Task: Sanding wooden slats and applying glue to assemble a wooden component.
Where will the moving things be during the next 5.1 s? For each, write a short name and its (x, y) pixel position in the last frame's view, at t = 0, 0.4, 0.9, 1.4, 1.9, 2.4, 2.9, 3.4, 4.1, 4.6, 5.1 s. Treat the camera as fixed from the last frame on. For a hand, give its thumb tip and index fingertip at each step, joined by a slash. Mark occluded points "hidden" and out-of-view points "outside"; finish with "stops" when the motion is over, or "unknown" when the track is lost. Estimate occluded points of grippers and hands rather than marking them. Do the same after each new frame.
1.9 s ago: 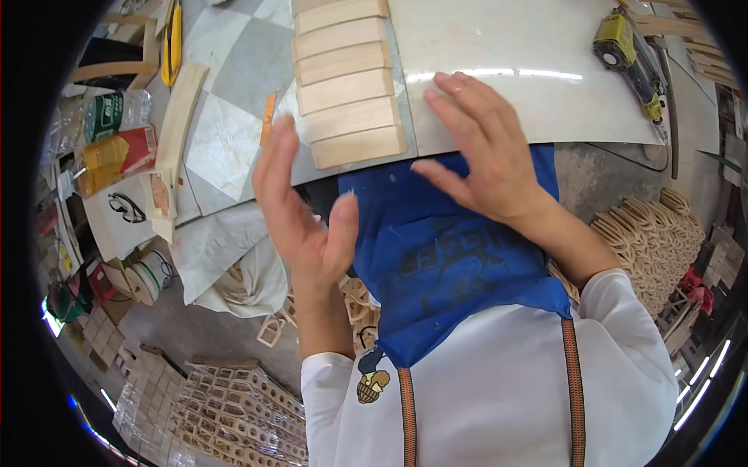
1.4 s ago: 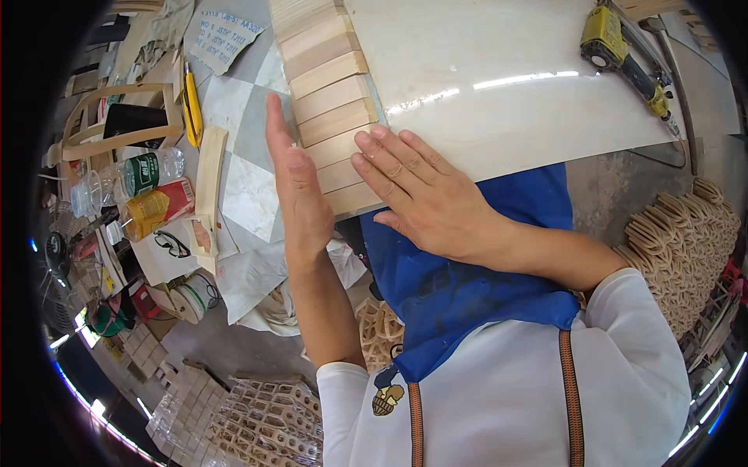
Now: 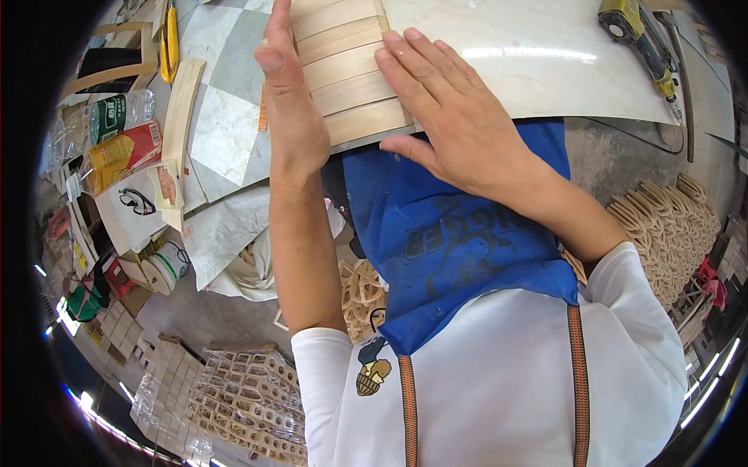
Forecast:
row of light wooden slats: (340, 41) (330, 39) (322, 38) (318, 1) outside outside outside (319, 15) (323, 17) (306, 8) outside
right hand: (389, 140)/(383, 54) (346, 129)/(347, 38) (346, 139)/(348, 38) (349, 142)/(350, 38) (345, 146)/(347, 43) (349, 143)/(348, 51) (375, 119)/(355, 48) (343, 5)/outside outside/(311, 1) outside/(282, 2) outside

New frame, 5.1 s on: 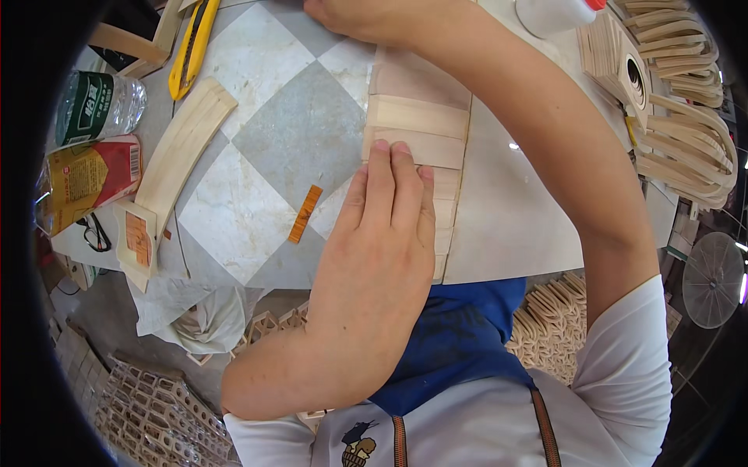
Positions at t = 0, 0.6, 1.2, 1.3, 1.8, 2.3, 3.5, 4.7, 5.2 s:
row of light wooden slats: (421, 111) (409, 115) (408, 120) (403, 117) (403, 124) (425, 52) (397, 118) (407, 129) (404, 130)
sandpaper sheet with blue-printed back: outside outside outside outside outside (338, 71) (452, 73) (462, 134) (460, 135)
left hand: (401, 241)/(414, 177) (395, 247)/(407, 184) (396, 244)/(407, 181) (391, 245)/(402, 181) (395, 239)/(408, 181) (396, 243)/(404, 183) (368, 274)/(413, 174) stops
right hand: (289, 8)/outside outside (401, 8)/outside (415, 9)/outside (384, 54)/(348, 29) (396, 139)/(354, 108) (470, 99)/(448, 45) (471, 147)/(454, 93) (469, 147)/(449, 94)

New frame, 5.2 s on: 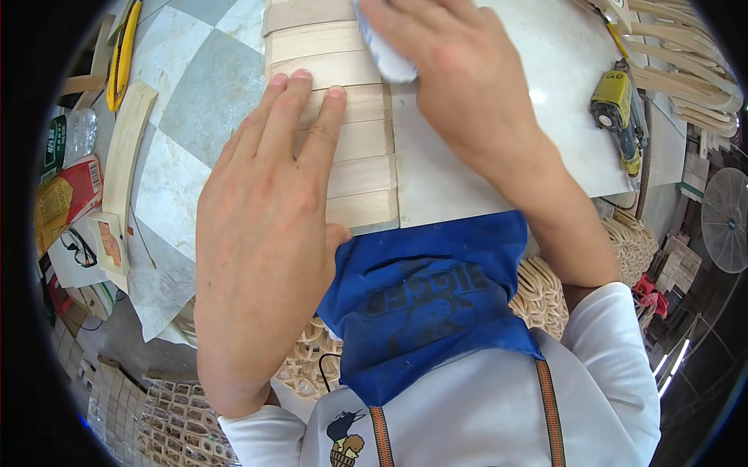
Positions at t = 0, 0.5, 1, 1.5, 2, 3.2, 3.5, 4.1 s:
row of light wooden slats: (327, 53) (320, 53) (326, 47) (332, 44) (337, 50) (337, 56) (336, 55) (342, 59)
sandpaper sheet with blue-printed back: (392, 41) (416, 44) (459, 50) (421, 36) (416, 43) (408, 47) (402, 36) (465, 72)
left hand: (316, 226)/(343, 95) (315, 226)/(342, 95) (317, 227)/(344, 103) (311, 221)/(332, 90) (307, 218)/(334, 53) (305, 211)/(332, 53) stops
right hand: (421, 62)/(384, 10) (403, 93)/(373, 42) (450, 121)/(403, 62) (431, 85)/(388, 28) (409, 101)/(371, 40) (403, 95)/(370, 39) (405, 105)/(364, 49) (461, 162)/(421, 108)

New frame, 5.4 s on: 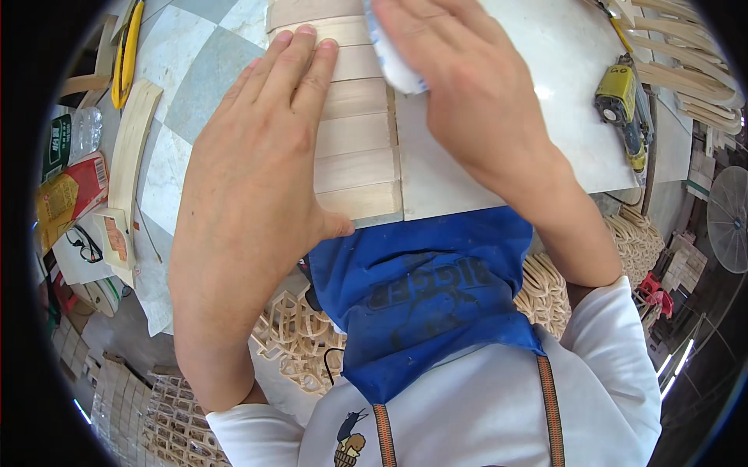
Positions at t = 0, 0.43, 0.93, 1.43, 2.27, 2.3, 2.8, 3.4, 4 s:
row of light wooden slats: (351, 53) (342, 72) (356, 92) (343, 107) (335, 120) (335, 121) (333, 129) (343, 119) (355, 108)
sandpaper sheet with blue-printed back: (400, 53) (384, 67) (467, 96) (444, 123) (421, 128) (422, 134) (419, 148) (428, 159) (456, 104)
left hand: (309, 207)/(339, 44) (307, 208)/(339, 46) (300, 203)/(332, 47) (345, 219)/(322, 54) (349, 225)/(309, 68) (348, 226)/(308, 70) (347, 229)/(303, 81) unknown
right hand: (410, 56)/outside (404, 85)/(375, 28) (447, 170)/(417, 119) (429, 207)/(397, 159) (408, 223)/(379, 195) (408, 225)/(380, 198) (410, 215)/(383, 187) (431, 210)/(405, 179) (447, 156)/(412, 111)

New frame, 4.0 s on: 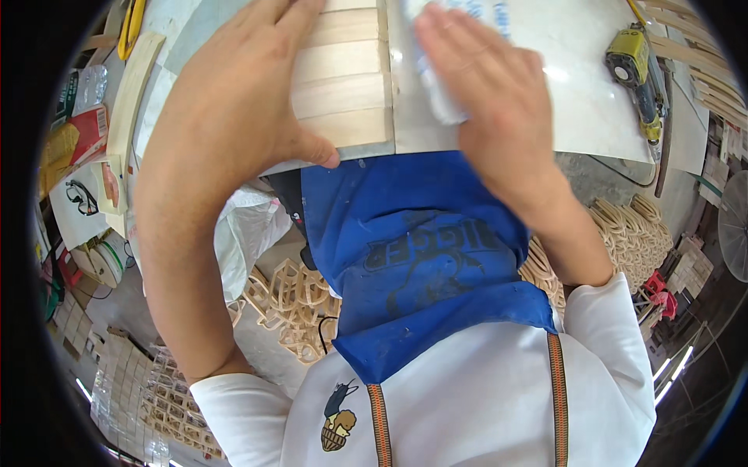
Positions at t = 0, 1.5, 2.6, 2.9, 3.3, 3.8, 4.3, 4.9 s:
row of light wooden slats: (348, 41) (315, 6) outside outside outside outside (333, 8) outside
sandpaper sheet with blue-printed back: (456, 41) (512, 28) outside outside outside (555, 117) hidden hidden
left hand: (339, 154)/outside (337, 177)/(324, 27) (345, 175)/(331, 15) (343, 162)/(331, 10) (336, 152)/outside (312, 148)/outside (304, 137)/outside (304, 156)/outside
right hand: (448, 96)/(408, 45) (488, 76)/(484, 34) outside outside (407, 60)/outside (567, 192)/(516, 144) outside (418, 108)/(422, 40)

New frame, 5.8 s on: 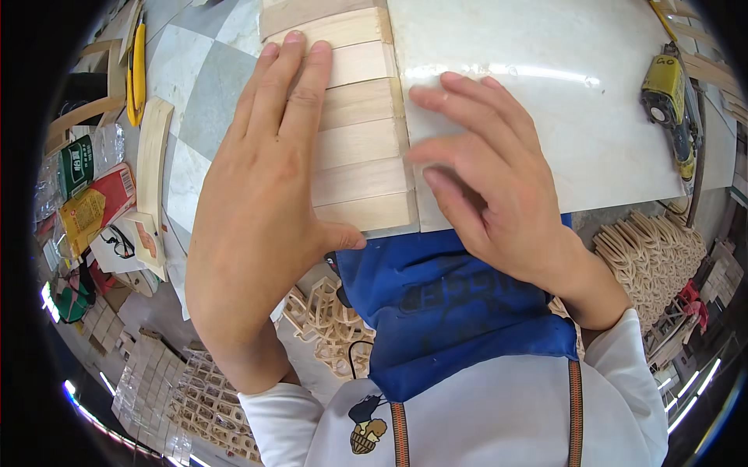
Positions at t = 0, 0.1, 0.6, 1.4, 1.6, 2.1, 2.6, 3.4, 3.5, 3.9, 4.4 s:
row of light wooden slats: (348, 47) (349, 48) (346, 43) (341, 34) (331, 19) (324, 31) (322, 30) (328, 30) (329, 29) (325, 27) (333, 33)
right hand: (435, 173)/(404, 141) (430, 165)/(402, 136) (426, 149)/(407, 143) (373, 223)/(371, 95) (369, 222)/(361, 106) (364, 219)/(365, 101) stops

